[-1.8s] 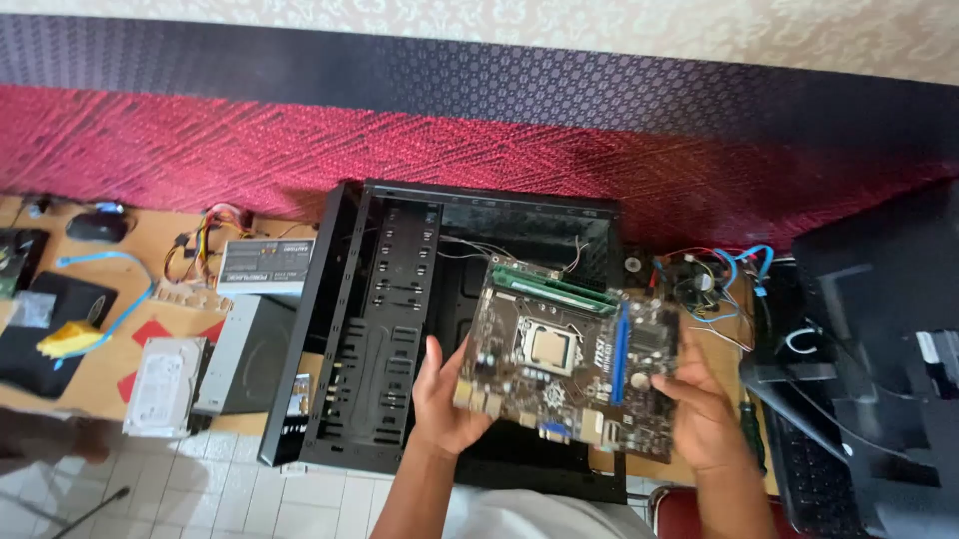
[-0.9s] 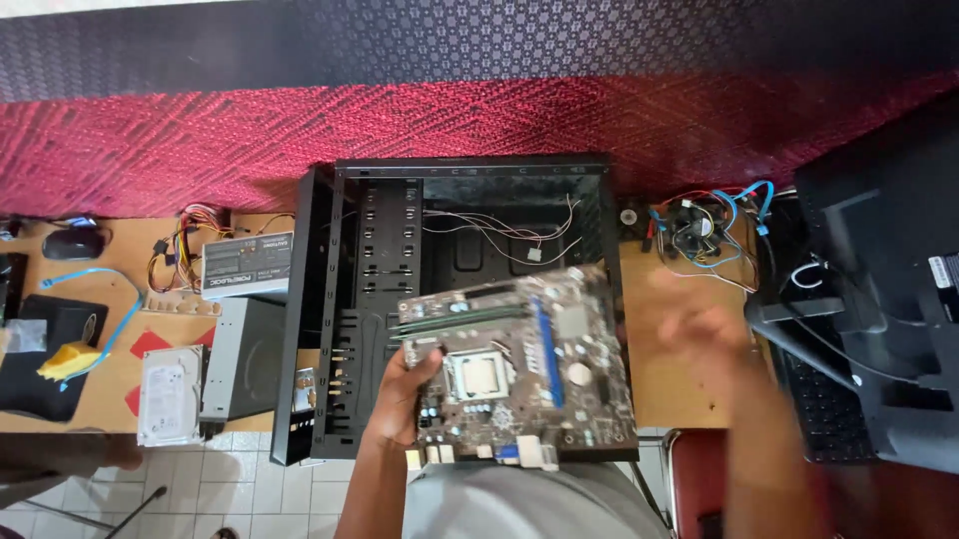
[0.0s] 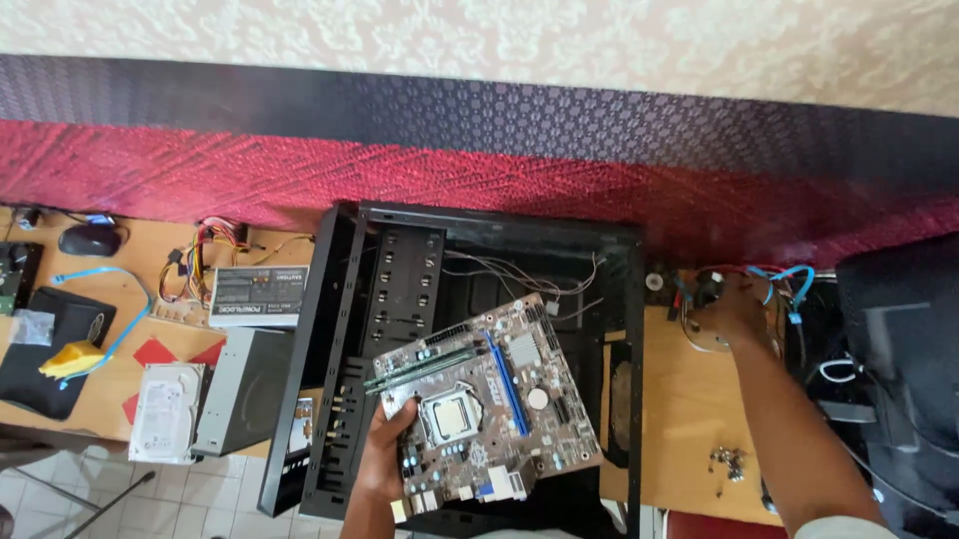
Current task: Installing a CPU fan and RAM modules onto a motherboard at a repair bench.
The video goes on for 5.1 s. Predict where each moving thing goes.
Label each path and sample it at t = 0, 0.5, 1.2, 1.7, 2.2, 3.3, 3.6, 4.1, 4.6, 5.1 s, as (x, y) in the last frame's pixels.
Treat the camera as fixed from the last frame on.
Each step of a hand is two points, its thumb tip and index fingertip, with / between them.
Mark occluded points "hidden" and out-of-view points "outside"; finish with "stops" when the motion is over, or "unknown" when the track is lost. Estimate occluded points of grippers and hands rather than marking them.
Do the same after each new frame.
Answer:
brown MSI motherboard with RAM: (482, 406) (483, 408) (536, 446) (531, 449) (529, 441) (551, 436) (542, 441) (548, 439) (551, 445) (549, 427)
black CPU cooler fan with heatsink: (716, 296) (777, 310) (683, 449) (592, 466) (517, 500) (497, 473) (513, 469) (503, 477) (538, 449) (513, 448)
left hand: (415, 400)/(410, 393) (414, 396)/(381, 400) (483, 408)/(472, 362) (476, 413)/(447, 374) (451, 395)/(445, 378) (459, 382)/(459, 366) (460, 385)/(483, 359) (462, 386)/(458, 364) (461, 391)/(464, 366) (452, 376)/(452, 363)
right hand: (692, 314)/(727, 277) (793, 344)/(776, 282) (652, 489)/(707, 367) (605, 495)/(580, 409) (533, 534)/(491, 434) (507, 438)/(482, 408) (525, 408)/(485, 377) (559, 388)/(547, 382) (533, 424)/(515, 370) (546, 494)/(476, 395)

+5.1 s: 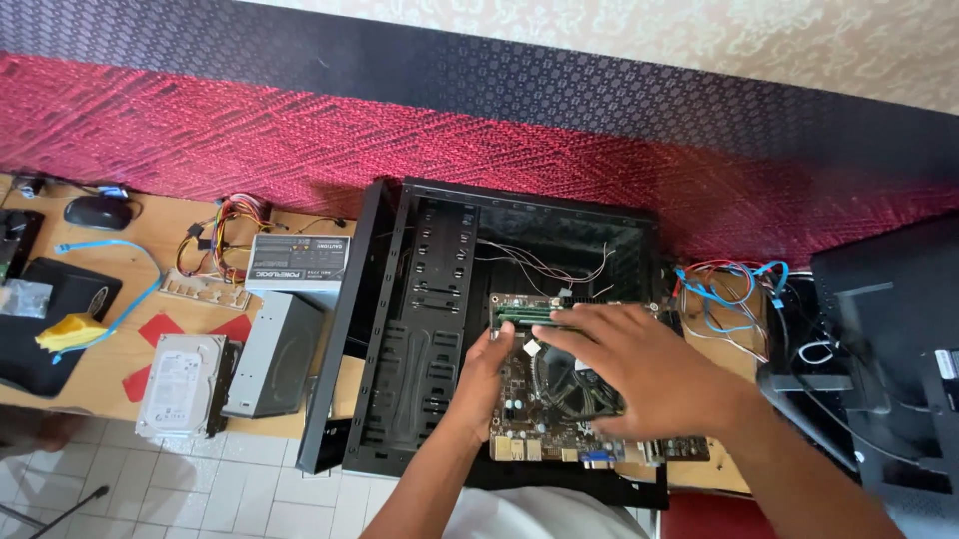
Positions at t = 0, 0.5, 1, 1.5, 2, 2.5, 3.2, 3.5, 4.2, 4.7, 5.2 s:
brown MSI motherboard with RAM: (590, 379) (587, 373) (591, 376) (589, 377) (594, 377) (569, 338) (539, 294) (532, 299) (545, 304) (558, 318) (557, 354)
black CPU cooler fan with heatsink: (578, 376) (593, 376) (650, 359) (607, 374) (607, 374) (631, 343) (597, 321) (586, 317) (555, 334) (573, 346) (584, 394)
left hand: (508, 325)/(489, 330) (514, 324)/(516, 314) (514, 331)/(492, 326) (517, 330)/(493, 330) (516, 330)/(523, 317) (506, 340)/(491, 302) (485, 390)/(534, 387) (482, 386)/(530, 386) (528, 375)/(509, 329) (559, 394)/(533, 349) (470, 395)/(527, 381)
right hand: (597, 430)/(539, 335) (599, 432)/(561, 334) (654, 417)/(640, 282) (607, 440)/(587, 301) (615, 415)/(588, 297) (619, 390)/(623, 283) (570, 327)/(620, 265) (557, 322)/(613, 264) (626, 333)/(657, 278) (620, 362)/(603, 339) (609, 416)/(618, 347)

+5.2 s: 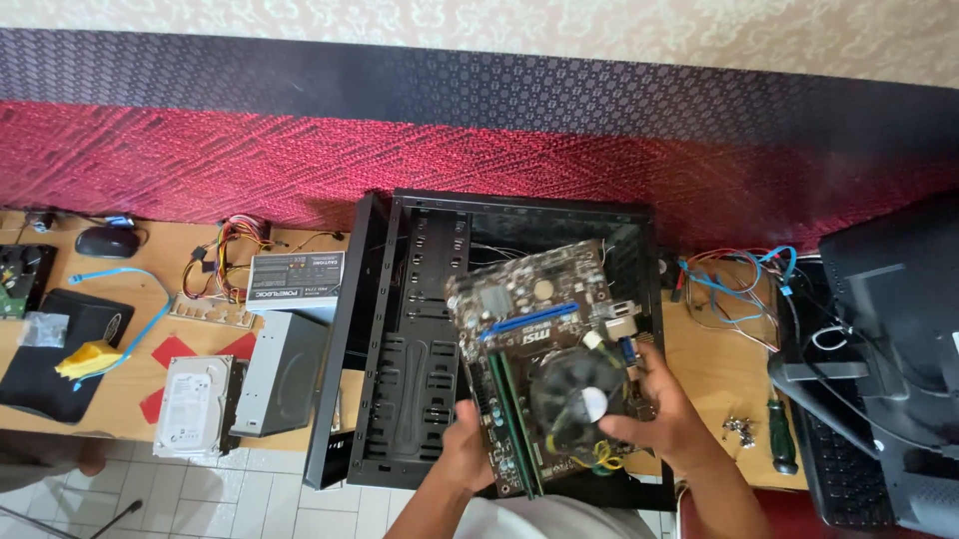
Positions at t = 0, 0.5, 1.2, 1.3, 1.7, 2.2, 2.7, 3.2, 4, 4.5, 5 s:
brown MSI motherboard with RAM: (554, 359) (564, 377) (570, 379) (575, 388) (580, 389) (586, 395) (601, 410) (627, 432) (624, 427) (613, 414) (591, 400)
black CPU cooler fan with heatsink: (583, 398) (589, 408) (593, 423) (599, 430) (602, 426) (609, 440) (624, 476) (636, 503) (631, 484) (622, 468) (603, 446)
left hand: (468, 406)/(526, 388) (524, 403)/(478, 405) (542, 420)/(531, 392) (543, 417)/(530, 391) (547, 421)/(498, 406) (551, 437)/(526, 399) (555, 482)/(543, 405) (559, 492)/(575, 399) (564, 495)/(584, 411) (569, 489)/(584, 410) (561, 465)/(560, 415)
right hand: (608, 421)/(617, 348) (648, 408)/(686, 319) (594, 469)/(569, 373) (598, 470)/(577, 369) (601, 466)/(586, 367) (627, 486)/(614, 379) (642, 500)/(615, 437) (680, 487)/(640, 456) (678, 495)/(637, 451) outside/(630, 455) (609, 486)/(587, 420)

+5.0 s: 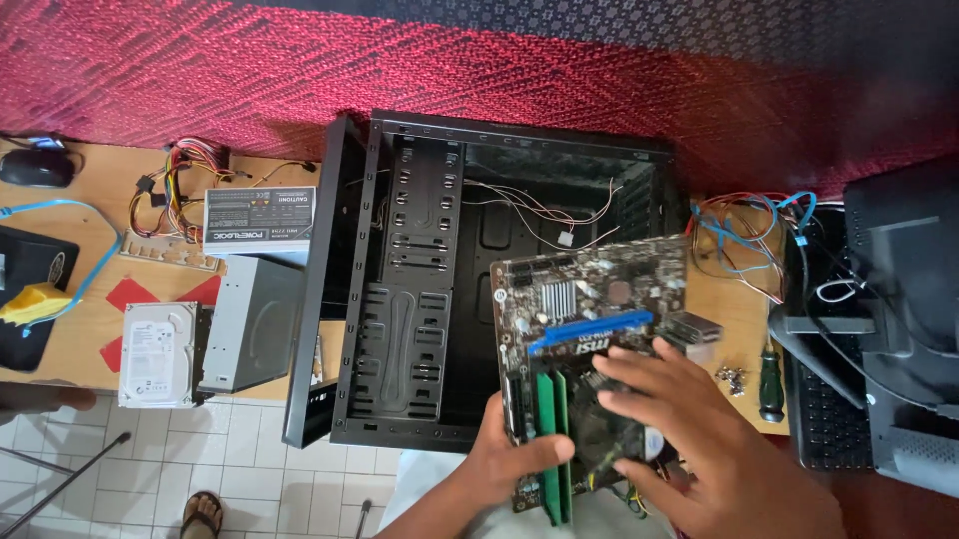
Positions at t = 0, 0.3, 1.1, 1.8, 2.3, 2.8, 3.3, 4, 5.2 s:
brown MSI motherboard with RAM: (599, 365) (588, 362) (591, 366) (606, 385) (616, 394) (687, 435) (609, 403) (583, 383) (595, 397)
black CPU cooler fan with heatsink: (617, 425) (612, 418) (606, 423) (620, 431) (620, 448) (625, 453) (630, 458) (613, 441) (623, 458)
left hand: (566, 438)/(562, 377) (555, 418)/(506, 379) (568, 443)/(546, 356) (580, 465)/(530, 376) (572, 480)/(536, 405) outside/(570, 470) (591, 498)/(555, 398) (573, 464)/(510, 363) (593, 498)/(530, 411)
right hand: (620, 466)/(602, 398) (607, 434)/(589, 374) (608, 421)/(608, 398) (610, 443)/(613, 440) (599, 474)/(612, 470) (666, 483)/(641, 469) (603, 458)/(610, 450) (569, 406)/(576, 399) (576, 453)/(570, 446)

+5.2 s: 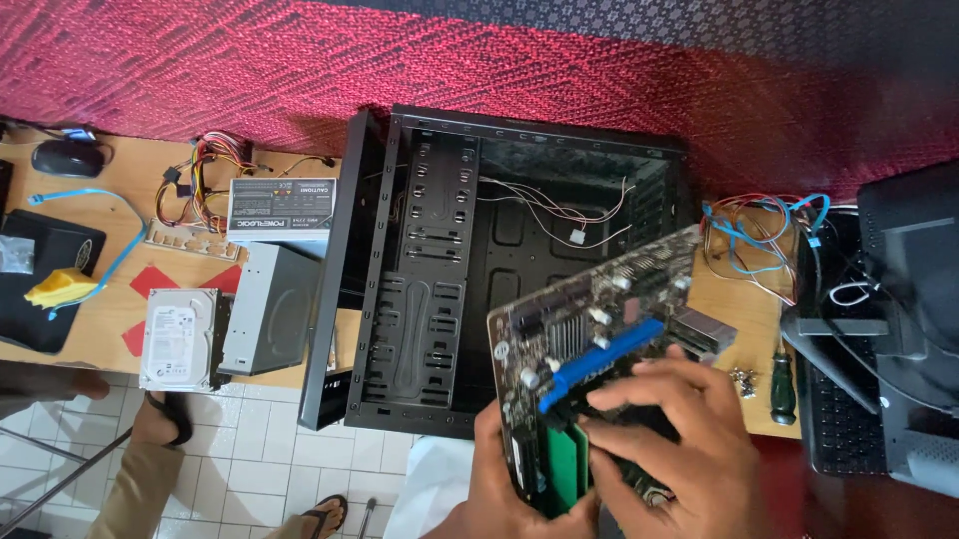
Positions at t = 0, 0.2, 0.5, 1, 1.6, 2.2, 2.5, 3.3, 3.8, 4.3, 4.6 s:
brown MSI motherboard with RAM: (608, 385) (624, 405) (596, 385) (566, 374) (572, 387) (571, 377) (549, 366) (528, 348) (535, 342) (565, 365) (562, 361)
black CPU cooler fan with heatsink: (637, 442) (643, 449) (633, 461) (569, 436) (576, 441) (578, 407) (569, 398) (555, 379) (559, 384) (597, 415) (597, 412)
left hand: (604, 486)/(543, 399) (565, 475)/(550, 438) (557, 476)/(502, 351) (506, 432)/(463, 371) (521, 436)/(458, 371) (525, 414)/(454, 361) (518, 412)/(439, 360) (507, 399)/(421, 354) (508, 404)/(428, 355) (543, 428)/(456, 363) (543, 412)/(458, 360)
right hand: (590, 437)/(584, 429) (630, 491)/(653, 460) (814, 427)/(837, 425) (697, 458)/(676, 396) (691, 457)/(658, 376) (717, 425)/(664, 384) (663, 425)/(701, 453) (692, 414)/(697, 415) (708, 387)/(713, 376) (677, 363)/(699, 363) (654, 364)/(660, 364)

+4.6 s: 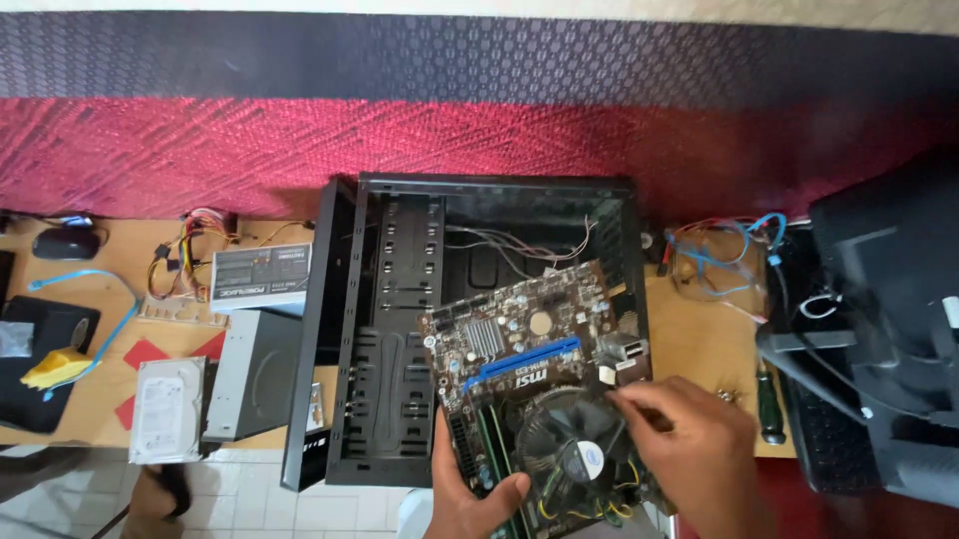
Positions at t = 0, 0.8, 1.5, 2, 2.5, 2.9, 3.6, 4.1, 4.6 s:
brown MSI motherboard with RAM: (536, 400) (552, 409) (567, 423) (560, 422) (555, 420) (541, 402) stops
black CPU cooler fan with heatsink: (574, 448) (585, 463) (602, 479) (592, 467) (587, 458) (574, 433) (586, 452) (583, 440) (585, 439)
left hand: (518, 453)/(439, 407) (527, 466)/(452, 412) (547, 488)/(472, 413) (537, 486)/(462, 414) (536, 475)/(461, 410) (520, 454)/(448, 405) (534, 477)/(456, 408) (531, 466)/(452, 403) (536, 465)/(460, 398)
right hand: (615, 396)/(619, 396) (630, 407)/(621, 383) (647, 420)/(626, 396) (629, 397)/(627, 384) (598, 384)/(589, 372) (647, 391)/(632, 370) (599, 365)/(597, 354) (591, 356)/(607, 347) (591, 357)/(607, 343)

